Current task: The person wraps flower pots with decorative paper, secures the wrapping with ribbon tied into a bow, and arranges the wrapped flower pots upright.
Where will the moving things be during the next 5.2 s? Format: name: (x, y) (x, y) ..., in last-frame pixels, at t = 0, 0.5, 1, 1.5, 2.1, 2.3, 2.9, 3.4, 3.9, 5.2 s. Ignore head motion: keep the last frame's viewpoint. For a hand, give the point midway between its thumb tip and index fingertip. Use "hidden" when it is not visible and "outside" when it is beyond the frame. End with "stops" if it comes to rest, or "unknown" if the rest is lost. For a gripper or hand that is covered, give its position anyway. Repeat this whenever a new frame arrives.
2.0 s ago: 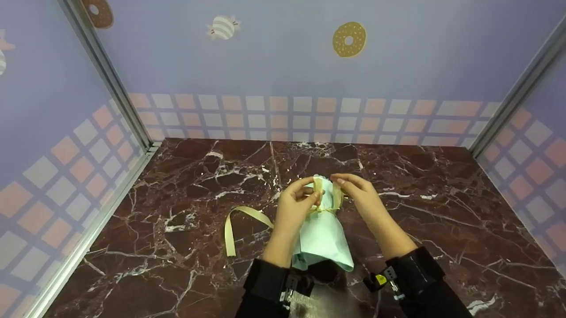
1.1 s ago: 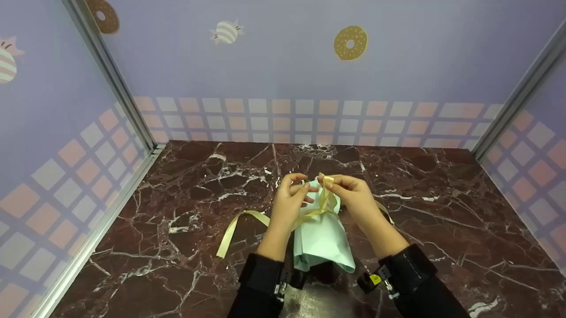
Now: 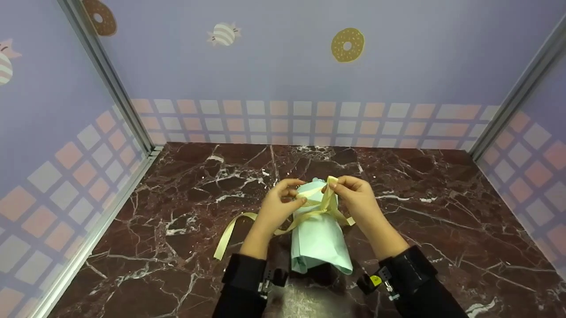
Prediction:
left hand: (302, 187) (294, 189) (316, 195) (319, 193) (318, 184) (318, 181) (314, 178) (311, 180) (309, 181) (310, 188)
right hand: (328, 183) (326, 183) (321, 186) (317, 189) (323, 207) (315, 219) (309, 221) (330, 208) (339, 199) (338, 207)

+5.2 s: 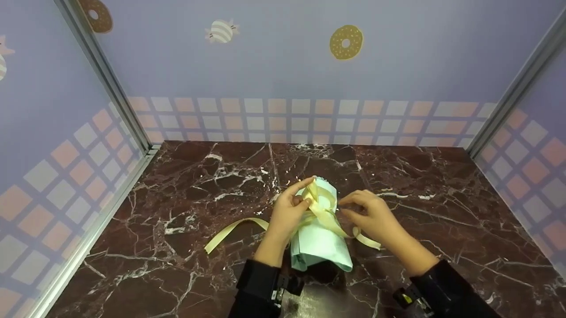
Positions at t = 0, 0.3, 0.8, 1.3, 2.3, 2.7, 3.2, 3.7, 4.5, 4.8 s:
right hand: (337, 205) (319, 206) (318, 221) (326, 220) (324, 215) (326, 203) (318, 200) (317, 194) (320, 201) (322, 202)

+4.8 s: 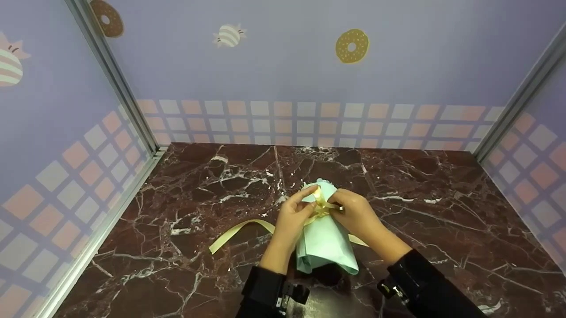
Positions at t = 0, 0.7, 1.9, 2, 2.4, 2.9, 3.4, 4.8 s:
left hand: (314, 191) (308, 191) (297, 187) (296, 188) (291, 189) (281, 191) (276, 197) (211, 192)
right hand: (327, 205) (330, 200) (341, 199) (342, 198) (352, 192) (365, 196) (369, 204) unknown

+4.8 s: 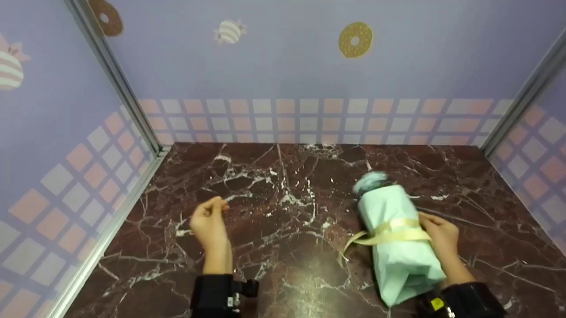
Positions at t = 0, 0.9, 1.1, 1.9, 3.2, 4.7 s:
flower pot wrapped in mint paper: hidden (376, 243) (375, 244) (372, 245) (328, 236) (334, 232)
yellow satin ribbon: hidden (376, 237) (376, 237) (370, 239) (344, 235) (343, 223)
left hand: (215, 194) (290, 203) (308, 211) (337, 228) (318, 225) (306, 216)

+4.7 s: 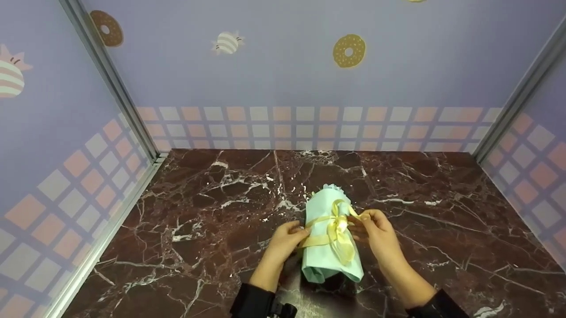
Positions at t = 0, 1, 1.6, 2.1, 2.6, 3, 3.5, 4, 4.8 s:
yellow satin ribbon: (338, 227) (338, 223) (338, 220) (333, 219) (330, 219) (327, 218) (327, 219) (328, 220) (334, 221)
left hand: (301, 220) (317, 221) (287, 210) (282, 213) (276, 212) (278, 210) (279, 226) (287, 246) (306, 233)
right hand: (357, 214) (371, 210) (388, 215) (387, 220) (382, 221) (374, 219) (356, 219) (353, 228) (350, 227)

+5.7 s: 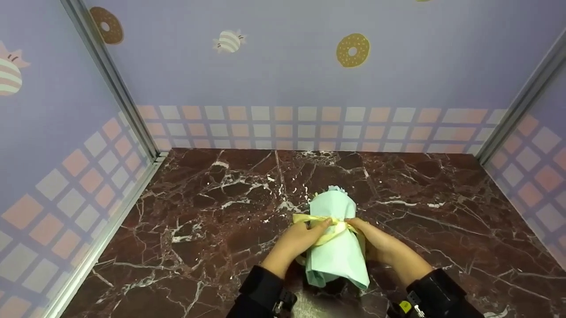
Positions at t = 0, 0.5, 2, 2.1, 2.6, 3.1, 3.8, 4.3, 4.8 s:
flower pot wrapped in mint paper: (335, 240) (331, 228) (333, 185) (333, 188) (334, 194) (332, 193) (328, 188) stops
yellow satin ribbon: (339, 227) (336, 222) (331, 215) (330, 217) (328, 221) (327, 223) (323, 214) stops
left hand: (323, 222) (324, 219) (319, 190) (317, 191) (313, 193) (314, 197) (311, 192) (311, 194) (312, 200)
right hand: (337, 225) (334, 217) (335, 199) (334, 200) (335, 197) (331, 202) (328, 199) (323, 195) (325, 200)

